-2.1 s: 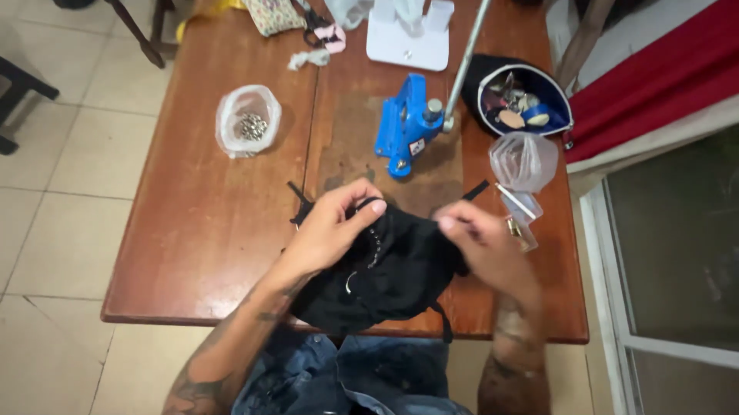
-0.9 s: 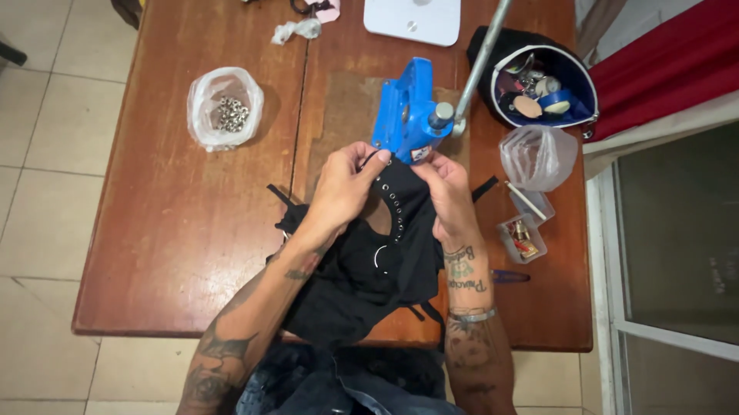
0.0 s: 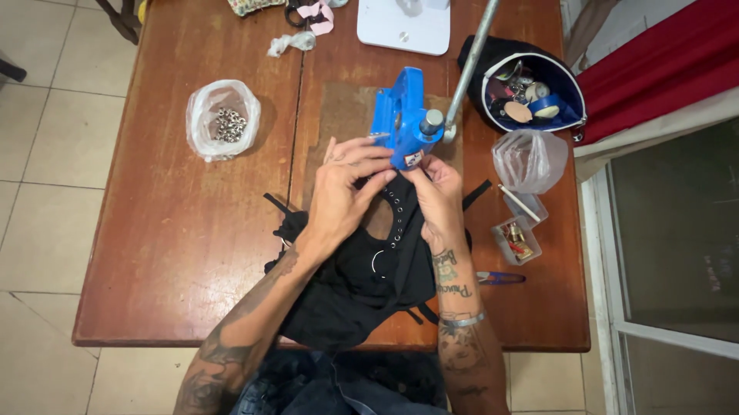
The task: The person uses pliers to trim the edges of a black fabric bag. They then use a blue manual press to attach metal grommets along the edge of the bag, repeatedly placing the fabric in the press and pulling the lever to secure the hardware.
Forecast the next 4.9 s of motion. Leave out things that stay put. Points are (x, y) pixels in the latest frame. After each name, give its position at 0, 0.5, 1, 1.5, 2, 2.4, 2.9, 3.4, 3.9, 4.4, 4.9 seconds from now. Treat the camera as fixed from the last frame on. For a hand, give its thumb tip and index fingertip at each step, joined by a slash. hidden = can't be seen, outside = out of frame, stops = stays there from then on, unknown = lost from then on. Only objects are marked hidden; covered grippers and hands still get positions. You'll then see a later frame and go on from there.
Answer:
black fabric piece with grommets and straps: (364, 271) (363, 274) (373, 267) (378, 266) (367, 268) (361, 266) (359, 264) (359, 268) (352, 264) stops
left hand: (394, 173)/(398, 163) (391, 177)/(392, 166) (389, 178)/(389, 167) (389, 180)/(389, 168) (372, 170)/(372, 162) (369, 165)/(370, 156) (371, 166)/(373, 154) (369, 172)/(371, 158) (369, 166)/(372, 154) (368, 168)/(373, 156) (372, 156)/(375, 154)
right hand: (397, 158)/(403, 159) (403, 173)/(411, 160) (564, 185)/(595, 172) (461, 182)/(457, 172) (444, 179)/(447, 164) (478, 170)/(469, 159) (472, 176)/(463, 163) (481, 149)/(471, 138) (385, 159)/(391, 157) (379, 162)/(382, 161) (379, 170)/(374, 161)

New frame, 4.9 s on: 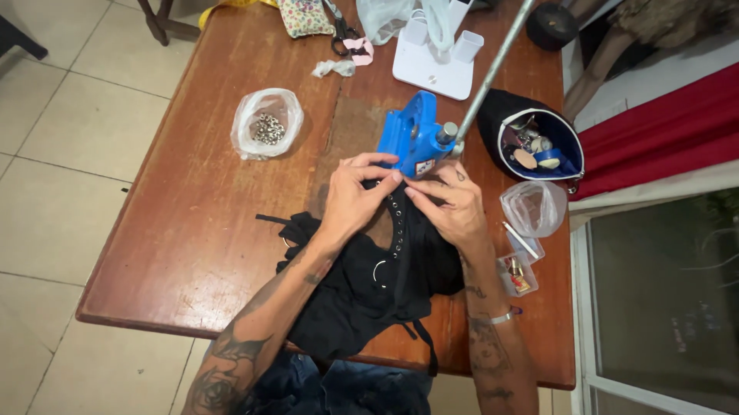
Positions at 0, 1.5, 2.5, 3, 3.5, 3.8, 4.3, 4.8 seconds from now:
metal lever of the blue press: (495, 67) (495, 67) (557, 156) (433, 259) (481, 216) (499, 70) (497, 80) (497, 80)
left hand: (401, 176)/(403, 175) (401, 180)/(402, 172) (397, 193)/(399, 178) (395, 193)/(395, 177) (394, 193)/(395, 176) (398, 197)/(398, 177) (400, 181)/(383, 181) (391, 175)/(382, 178)
right hand: (407, 189)/(405, 180) (404, 185)/(414, 181) outside/(560, 152) outside/(357, 366) (505, 314)/(453, 294) outside (415, 202)/(417, 194) (427, 192)/(426, 188)

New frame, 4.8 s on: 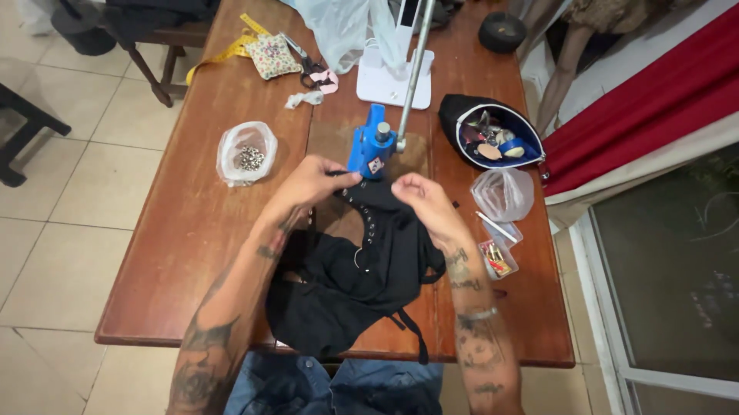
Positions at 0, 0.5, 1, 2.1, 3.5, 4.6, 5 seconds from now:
black fabric piece with grommets and straps: (352, 267) (353, 283) (360, 282) (359, 285) (357, 282) (354, 291) (342, 285)
clear plastic bag of washers: (503, 194) (503, 194) (503, 194) (503, 194) (503, 194) (496, 191) (474, 218)
left hand: (357, 177)/(351, 182) (339, 240)/(342, 244) (327, 238)/(327, 249) (347, 246)/(347, 244) (335, 236)/(341, 243) (319, 237)/(315, 231) (459, 230)/(429, 196)
right hand: (395, 190)/(395, 186) (451, 220)/(441, 227) (431, 212)/(428, 223) (417, 204)/(412, 214) (419, 205)/(415, 216) (522, 201)/(521, 192) (473, 210)/(479, 200)

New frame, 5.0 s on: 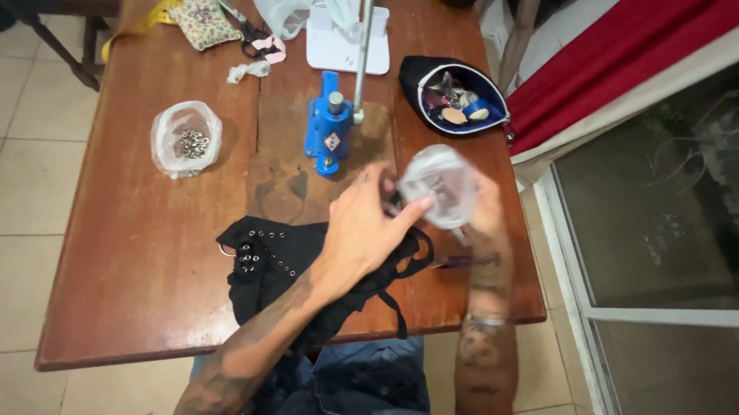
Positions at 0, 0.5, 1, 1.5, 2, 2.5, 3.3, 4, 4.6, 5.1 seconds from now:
clear plastic bag of washers: (439, 187) (424, 203) (426, 182) (425, 188) (435, 194) (441, 184) (446, 186) (434, 193) stops
left hand: (423, 203)/(390, 169) (405, 187)/(410, 172) (405, 190)/(407, 160) (409, 170)/(400, 167) (413, 193)/(409, 163) (444, 204)/(445, 197) (402, 179)/(402, 154) (422, 173)/(436, 174) (430, 172)/(440, 176) (431, 184)/(421, 177)
right hand: (438, 178)/(443, 167) (426, 204)/(437, 158) (439, 181)/(437, 169) (436, 191)/(442, 167) (422, 228)/(424, 227) (416, 204)/(437, 178) (466, 165)/(438, 153) (450, 168)/(434, 155) (446, 164)/(430, 153) (444, 165)/(427, 155)

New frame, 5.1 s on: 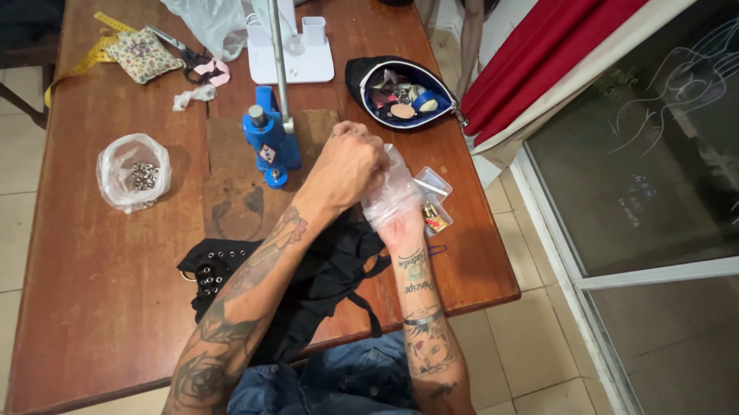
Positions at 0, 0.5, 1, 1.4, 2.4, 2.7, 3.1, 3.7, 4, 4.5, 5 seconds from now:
clear plastic bag of washers: (391, 188) (393, 190) (394, 192) (394, 192) (387, 171) (378, 141) (374, 132) (372, 141) (370, 140) (368, 143) (359, 147)
handful of small metal washers: hidden hidden hidden hidden (390, 200) (399, 202) (404, 195) (393, 170) (394, 168) (397, 176) (413, 196)
left hand: (387, 177)/(376, 172) (394, 169)/(381, 172) (387, 162)/(379, 170) (383, 168)/(400, 139) (372, 127)/(366, 127) (358, 95)/(369, 69) (364, 146)/(367, 138) (356, 160)/(352, 161) (357, 160)/(355, 157) (356, 162)/(355, 158) (362, 177)/(345, 168)
right hand: (399, 157)/(381, 149) (404, 161)/(385, 150) (399, 167)/(385, 157) (403, 163)/(384, 154) (396, 179)/(384, 171) (416, 186)/(395, 169) (417, 183)/(401, 169) (390, 151)/(382, 150) (391, 156)/(383, 155) (396, 160)/(387, 159) (411, 178)/(399, 168)

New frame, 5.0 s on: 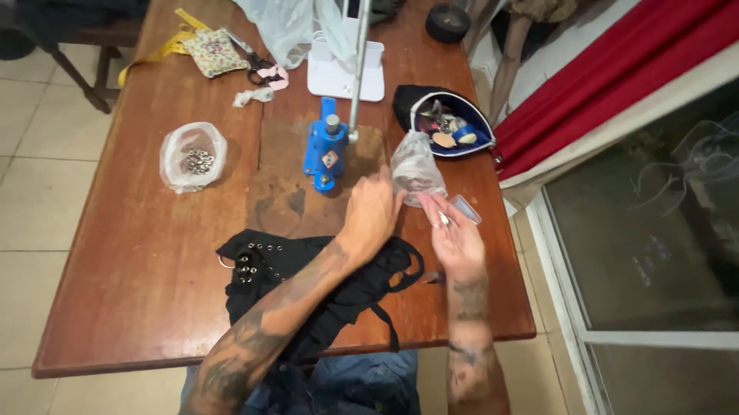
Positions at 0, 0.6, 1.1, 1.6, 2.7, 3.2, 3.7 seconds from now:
handful of small metal washers: (443, 219) hidden hidden (360, 173) (360, 173) (360, 173) hidden
left hand: (402, 194)/(387, 183) (270, 272)/(263, 252) (251, 285)/(245, 266) (246, 277)/(242, 260) (246, 284)/(241, 269) (262, 287)/(263, 274) (269, 294)/(274, 282)
right hand: (444, 202)/(432, 191) (373, 156)/(369, 141) (357, 156)/(352, 154) (409, 126)/(364, 130) (354, 157)/(358, 136) (364, 221)/(358, 187) (368, 194)/(358, 168)

